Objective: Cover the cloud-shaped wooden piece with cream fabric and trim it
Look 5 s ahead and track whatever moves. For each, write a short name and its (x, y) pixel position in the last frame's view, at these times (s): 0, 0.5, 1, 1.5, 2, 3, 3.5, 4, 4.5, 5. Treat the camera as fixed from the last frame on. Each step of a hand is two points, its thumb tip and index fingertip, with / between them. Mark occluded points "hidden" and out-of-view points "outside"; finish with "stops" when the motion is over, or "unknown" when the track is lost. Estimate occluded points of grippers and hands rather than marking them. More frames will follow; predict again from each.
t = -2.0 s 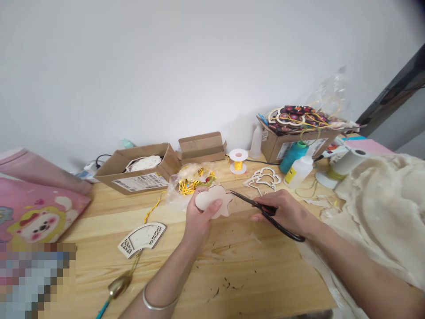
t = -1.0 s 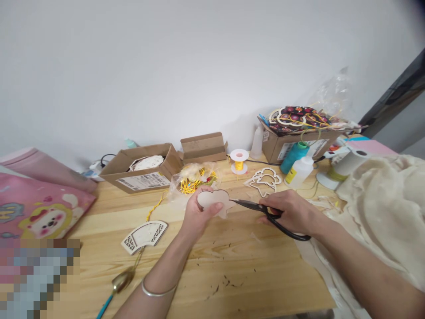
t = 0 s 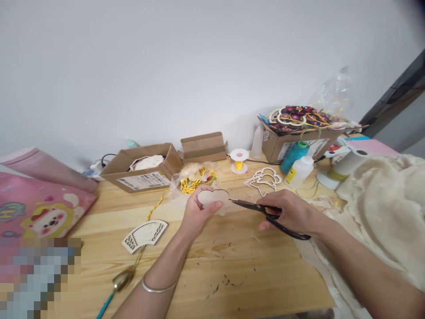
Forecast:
cloud-shaped wooden piece covered in cream fabric: (214, 200) (217, 201) (218, 202) (218, 201) (219, 202) (228, 207) (231, 209) (233, 198) (215, 196) (216, 198)
black scissors: (270, 215) (271, 217) (271, 218) (271, 216) (271, 216) (267, 195) (265, 200) (266, 194) (273, 194) (262, 211)
left hand: (221, 203)/(211, 192) (224, 204)/(214, 192) (224, 205)/(214, 192) (224, 204)/(215, 192) (225, 204)/(215, 193) (233, 208)/(223, 196) (233, 213)/(238, 211) (241, 217)/(219, 178) (227, 199)/(222, 190) (228, 201)/(225, 193)
right hand: (258, 227)/(272, 218) (259, 221)/(274, 221) (259, 219)/(274, 221) (260, 227)/(274, 218) (259, 216)/(273, 218) (251, 201)/(252, 191) (251, 201)/(250, 194) (250, 203)/(253, 188) (260, 197)/(256, 182) (250, 211)/(254, 206)

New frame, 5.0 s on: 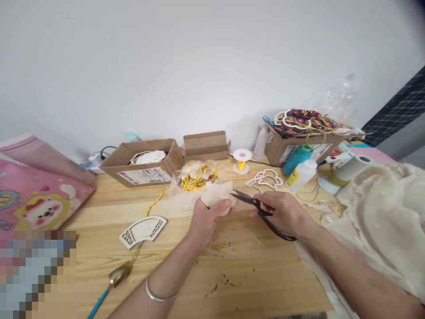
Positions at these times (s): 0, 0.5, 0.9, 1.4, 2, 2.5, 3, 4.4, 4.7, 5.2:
cloud-shaped wooden piece covered in cream fabric: (218, 197) (217, 197) (219, 197) (220, 198) (220, 198) (220, 198) (222, 198) (225, 201) (233, 203) (225, 199)
black scissors: (264, 212) (265, 212) (266, 212) (266, 212) (265, 213) (268, 210) (269, 212) (271, 196) (265, 196) (278, 186)
left hand: (231, 200)/(228, 192) (230, 200)/(227, 193) (230, 201)/(227, 193) (231, 201)/(228, 192) (232, 201)/(229, 196) (231, 201)/(228, 194) (233, 203)/(230, 195) (237, 207)/(234, 198) (244, 210)/(242, 200) (236, 205)/(232, 195)
right hand: (252, 211)/(255, 207) (253, 212)/(256, 207) (255, 211)/(257, 207) (256, 210)/(263, 211) (258, 207)/(261, 208) (257, 216)/(258, 204) (257, 212)/(267, 214) (254, 200)/(255, 193) (249, 201)/(250, 191) (263, 183)/(266, 180)

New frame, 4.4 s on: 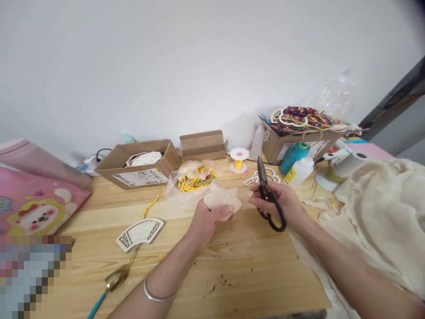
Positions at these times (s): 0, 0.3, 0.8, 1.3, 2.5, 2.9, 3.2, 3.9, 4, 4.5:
cloud-shaped wooden piece covered in cream fabric: (222, 201) (230, 204) (222, 200) (216, 200) (213, 198) (213, 198) (211, 197) (214, 201) stops
black scissors: (268, 195) (262, 195) (275, 185) (269, 196) (261, 213) (259, 213) (268, 203) (260, 210) stops
left hand: (235, 207)/(232, 198) (242, 211)/(240, 200) (233, 205)/(229, 195) (225, 199)/(225, 193) (225, 196)/(223, 192) stops
right hand: (251, 200)/(253, 193) (246, 201)/(247, 190) (260, 182)/(263, 179) (257, 199)/(254, 192) (250, 209)/(259, 215) (251, 207)/(255, 211) (253, 200)/(261, 206) (251, 206)/(250, 199) stops

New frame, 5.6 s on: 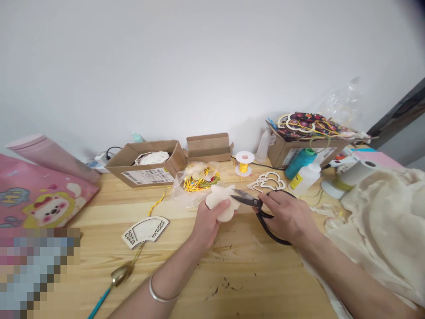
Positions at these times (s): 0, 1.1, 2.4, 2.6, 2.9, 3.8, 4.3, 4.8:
cloud-shaped wooden piece covered in cream fabric: (222, 202) (230, 207) (216, 187) (229, 182) (226, 188) (223, 188) (220, 187) (241, 201)
black scissors: (263, 212) (274, 201) (265, 181) (263, 186) (281, 182) (255, 204) (256, 208) (273, 197)
left hand: (231, 199)/(229, 194) (238, 205)/(234, 197) (218, 181)/(217, 173) (228, 178)/(228, 169) (229, 184)/(223, 174) (226, 185)/(224, 176) (223, 183)/(223, 178) (250, 198)/(247, 188)
right hand: (259, 204)/(260, 200) (262, 199)/(258, 194) (263, 174)/(254, 171) (260, 182)/(251, 177) (271, 178)/(267, 172) (242, 202)/(245, 195) (243, 203)/(245, 200) (253, 197)/(250, 186)

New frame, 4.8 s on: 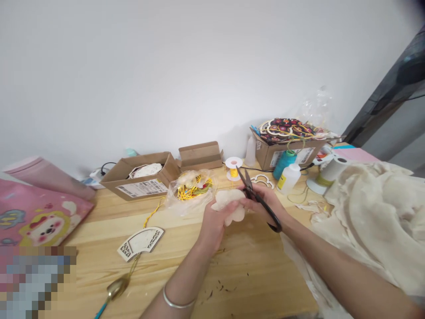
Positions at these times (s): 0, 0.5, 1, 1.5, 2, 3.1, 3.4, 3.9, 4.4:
cloud-shaped wooden piece covered in cream fabric: (229, 205) (221, 202) (223, 201) (223, 201) (218, 198) (233, 201) (227, 199) (231, 206) (240, 209)
black scissors: (258, 198) (252, 202) (252, 201) (255, 195) (249, 200) (255, 194) (251, 196) (260, 191) (261, 195)
left hand: (237, 201)/(235, 192) (229, 196)/(225, 189) (231, 197)/(227, 188) (230, 197)/(226, 190) (224, 193)/(220, 185) (239, 203)/(234, 194) (230, 196)/(227, 191) (233, 199)/(232, 197) (241, 205)/(237, 195)
right hand: (239, 200)/(237, 190) (237, 205)/(240, 194) (237, 202)/(246, 203) (243, 197)/(253, 199) (237, 207)/(242, 200) (241, 204)/(243, 190) (239, 202)/(240, 193) (250, 194)/(247, 184) (243, 200)/(246, 187)

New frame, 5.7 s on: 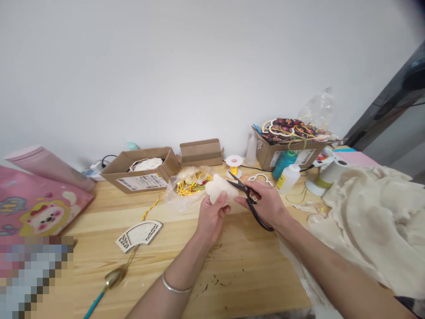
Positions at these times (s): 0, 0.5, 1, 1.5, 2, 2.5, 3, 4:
black scissors: (250, 197) (250, 196) (250, 197) (250, 197) (257, 192) (253, 196) (254, 195) (260, 190)
left hand: (226, 191)/(224, 188) (227, 193)/(224, 191) (229, 194)/(226, 196) (231, 195)/(229, 195) (224, 191)/(221, 185) (226, 191)/(222, 187) (227, 192)/(223, 189) (223, 191)/(219, 187)
right hand: (236, 198)/(240, 187) (237, 196)/(241, 186) (237, 196)/(242, 189) (238, 195)/(245, 193) (243, 198)/(244, 183) (241, 199)/(244, 187) (241, 199)/(244, 187) (247, 196)/(248, 181)

